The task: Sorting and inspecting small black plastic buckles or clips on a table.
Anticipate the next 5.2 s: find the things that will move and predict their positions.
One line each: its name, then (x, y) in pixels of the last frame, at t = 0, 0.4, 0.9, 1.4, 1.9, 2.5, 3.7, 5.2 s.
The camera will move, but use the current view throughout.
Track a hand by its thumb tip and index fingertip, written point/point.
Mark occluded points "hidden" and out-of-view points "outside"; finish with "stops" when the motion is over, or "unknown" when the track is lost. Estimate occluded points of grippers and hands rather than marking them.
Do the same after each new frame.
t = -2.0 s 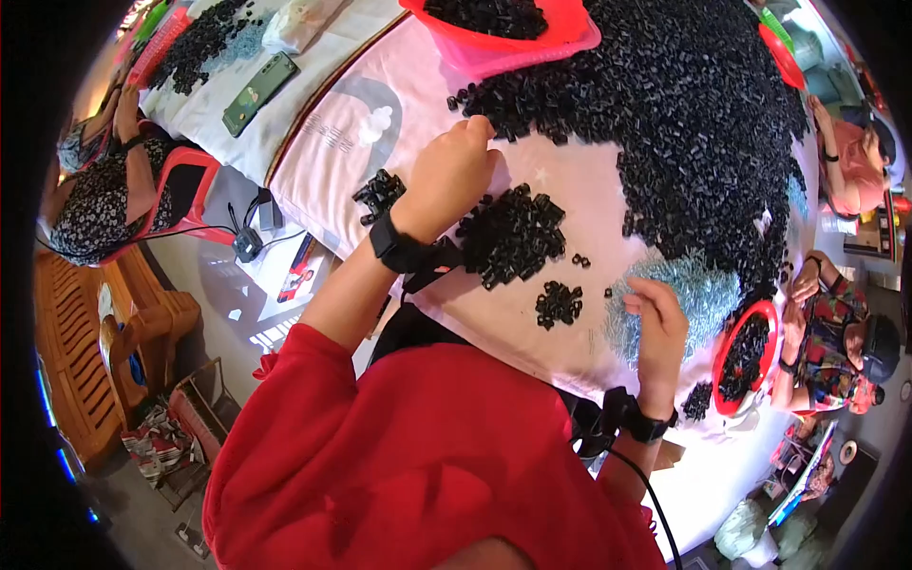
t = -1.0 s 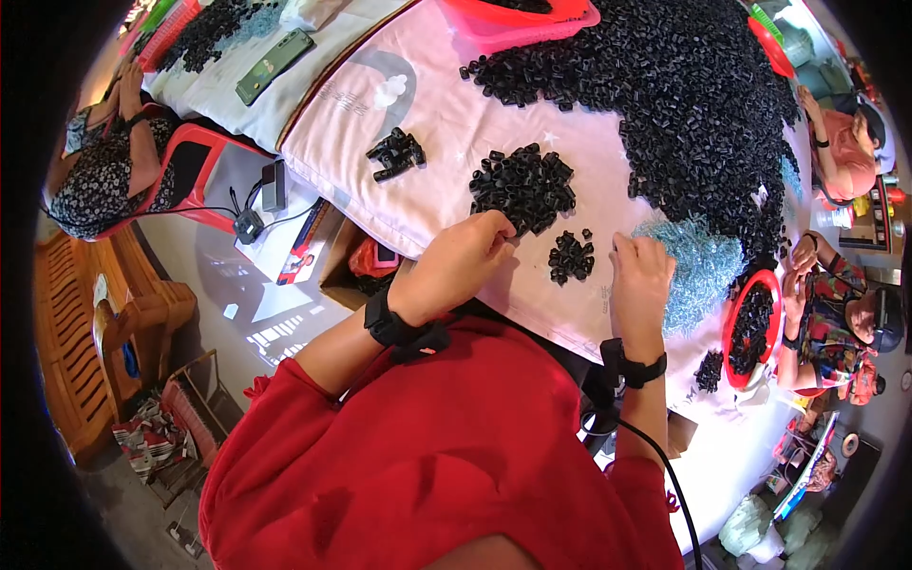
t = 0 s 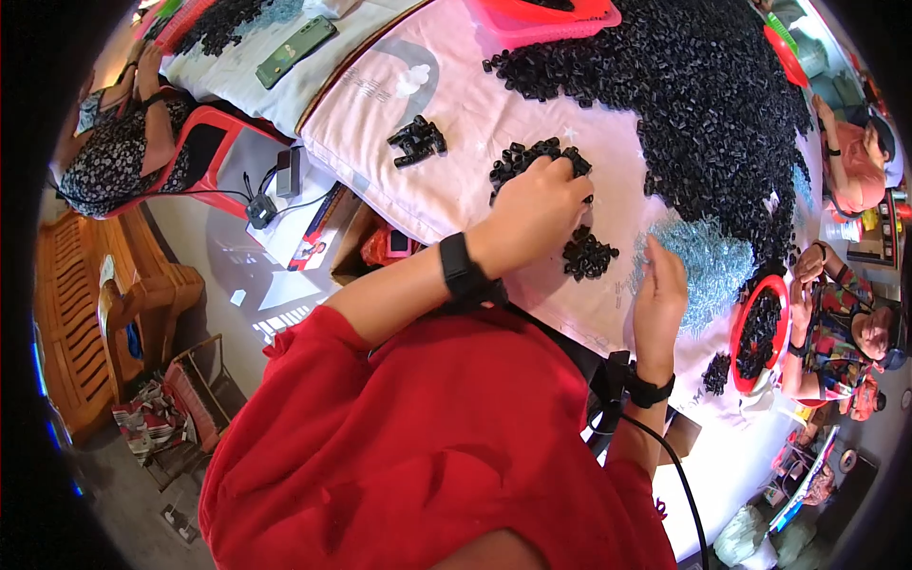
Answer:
black plastic buckle shell: hidden hidden hidden (546, 254) (558, 263) (572, 274) (572, 278) (570, 287)
left hand: (577, 208)/(582, 194) (579, 201)/(584, 195) (581, 203)/(587, 196) (553, 266)/(550, 258) (579, 243)/(575, 227) (566, 283)/(567, 273) (566, 286)/(576, 282) (565, 293)/(574, 287)
right hand: (653, 269)/(650, 241) (633, 302)/(638, 292) (608, 289)/(617, 282) (621, 283)/(628, 281) (641, 312)/(643, 302) (612, 295)/(613, 291) (593, 297)/(596, 287) (619, 256)/(620, 244)

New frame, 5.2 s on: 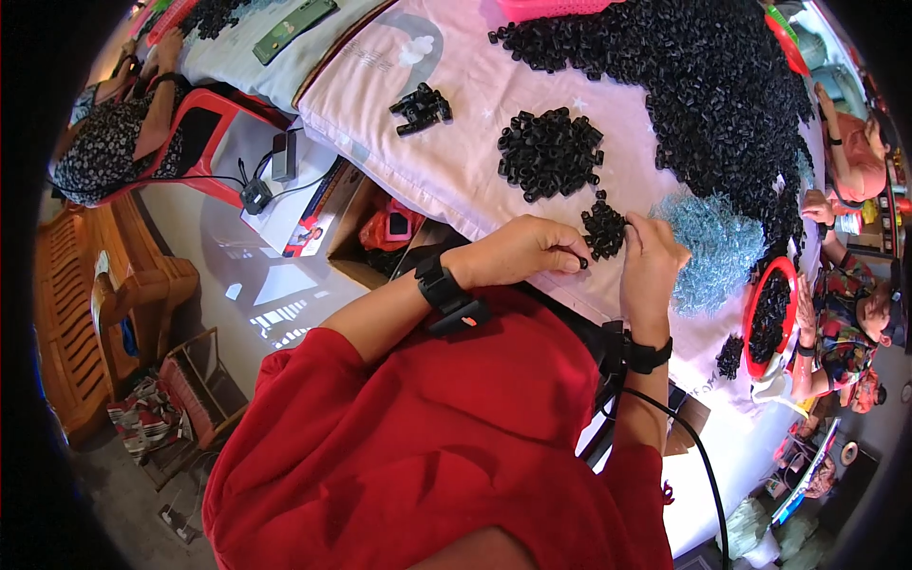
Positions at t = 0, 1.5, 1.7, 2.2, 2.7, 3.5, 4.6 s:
black plastic buckle shell: (583, 262) (593, 287) (593, 288) (594, 290) (596, 293) (588, 296) (583, 306)
left hand: (577, 269)/(586, 263) (585, 292)/(596, 288) (588, 293)/(597, 293) (587, 293)/(596, 295) (589, 298)/(597, 295) (588, 287)/(591, 298) (588, 284)/(587, 307)
right hand: (631, 231)/(631, 219) (614, 294)/(615, 282) (612, 300)/(613, 281) (609, 299)/(608, 281) (607, 301)/(605, 283) (576, 302)/(603, 278) (570, 305)/(588, 294)

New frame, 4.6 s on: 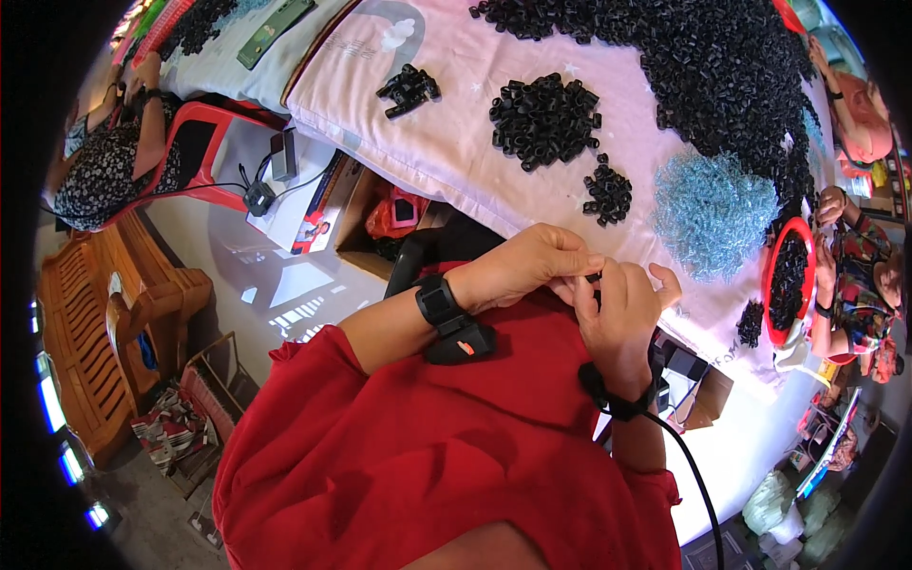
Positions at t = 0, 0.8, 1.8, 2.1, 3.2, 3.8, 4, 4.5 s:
black plastic buckle shell: (593, 276) (597, 253) hidden hidden hidden hidden hidden hidden
left hand: (596, 252)/(597, 277) (591, 243)/(593, 263) (593, 158)/(585, 149) (598, 212)/(582, 208) (595, 222)/(594, 227) (592, 233)/(597, 235) stops
right hand: (579, 276)/(596, 263) (604, 253)/(616, 234) (654, 234)/(658, 231) (643, 239)/(651, 235) (619, 242)/(623, 232) (606, 241)/(609, 232) stops

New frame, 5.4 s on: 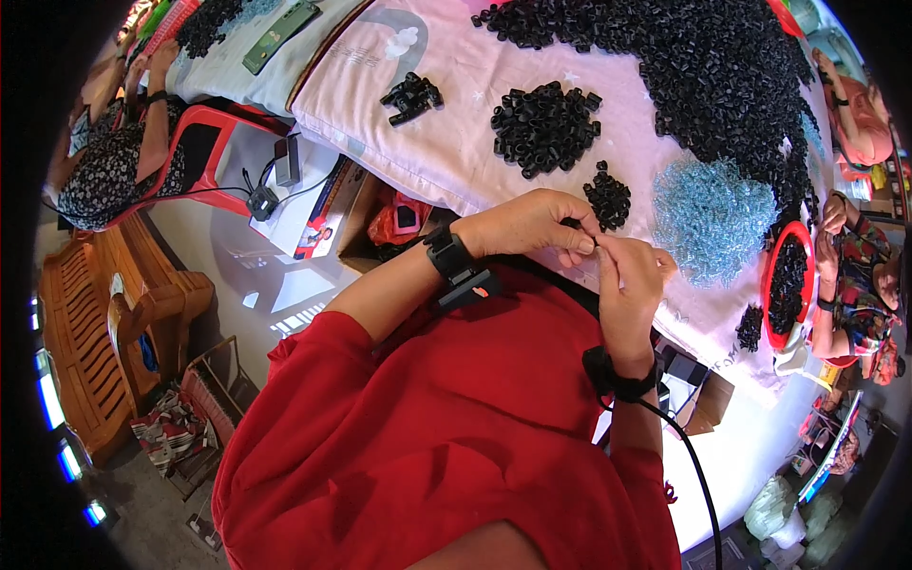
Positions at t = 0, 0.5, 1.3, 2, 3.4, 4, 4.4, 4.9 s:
black plastic buckle shell: (594, 241) (596, 242) (594, 245) (596, 244) (608, 273) stops
left hand: (591, 245)/(594, 246) (592, 245)/(596, 247) (589, 250)/(594, 250) (591, 246)/(593, 250) (602, 277)/(608, 279) stops
right hand: (605, 252)/(601, 233) (610, 251)/(612, 231) (603, 240)/(602, 225) (600, 251)/(608, 247) (632, 280)/(636, 264) (629, 282)/(630, 263) (622, 279)/(624, 262) (618, 282)/(618, 263)

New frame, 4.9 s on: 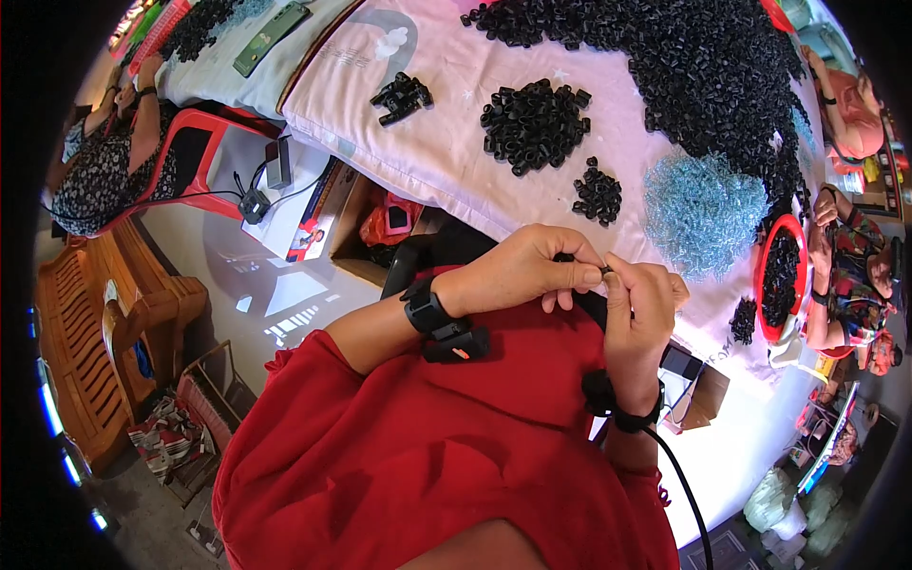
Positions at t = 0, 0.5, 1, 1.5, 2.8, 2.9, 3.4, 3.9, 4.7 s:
black plastic buckle shell: (603, 271) (602, 271) (597, 274) (596, 276) (578, 278) (583, 268) (595, 244) hidden hidden
left hand: (598, 276)/(597, 281) (597, 273)/(595, 282) (595, 266)/(586, 281) (594, 261)/(591, 288) (585, 260)/(581, 273) (583, 262)/(583, 272) (591, 241)/(612, 242) (528, 161)/(532, 147) (381, 70)/(374, 58)
right hand: (610, 277)/(609, 257) (589, 289)/(607, 258) (577, 287)/(606, 260) (588, 282)/(607, 262) (647, 232)/(648, 220) (645, 229)/(643, 218) (668, 232)/(670, 218) (639, 234)/(640, 220) (635, 233)/(636, 219)

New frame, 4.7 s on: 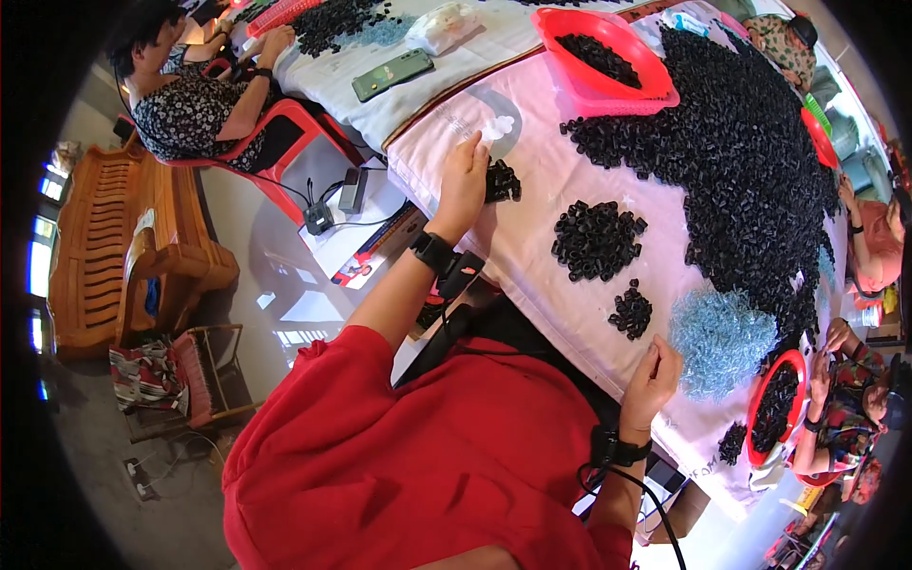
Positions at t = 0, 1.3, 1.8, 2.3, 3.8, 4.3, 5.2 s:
left hand: (485, 149)/(481, 135) (610, 248)/(617, 246) (613, 270)/(617, 263) (616, 265)/(622, 254) (613, 355)/(627, 350) (618, 352)/(625, 350) (617, 360)/(618, 355)
right hand: (655, 350)/(659, 338) (652, 352)/(657, 340) (652, 351)/(656, 340) (653, 350)/(657, 339) (639, 357)/(645, 348) (636, 359)/(644, 349) (645, 351)/(649, 342)

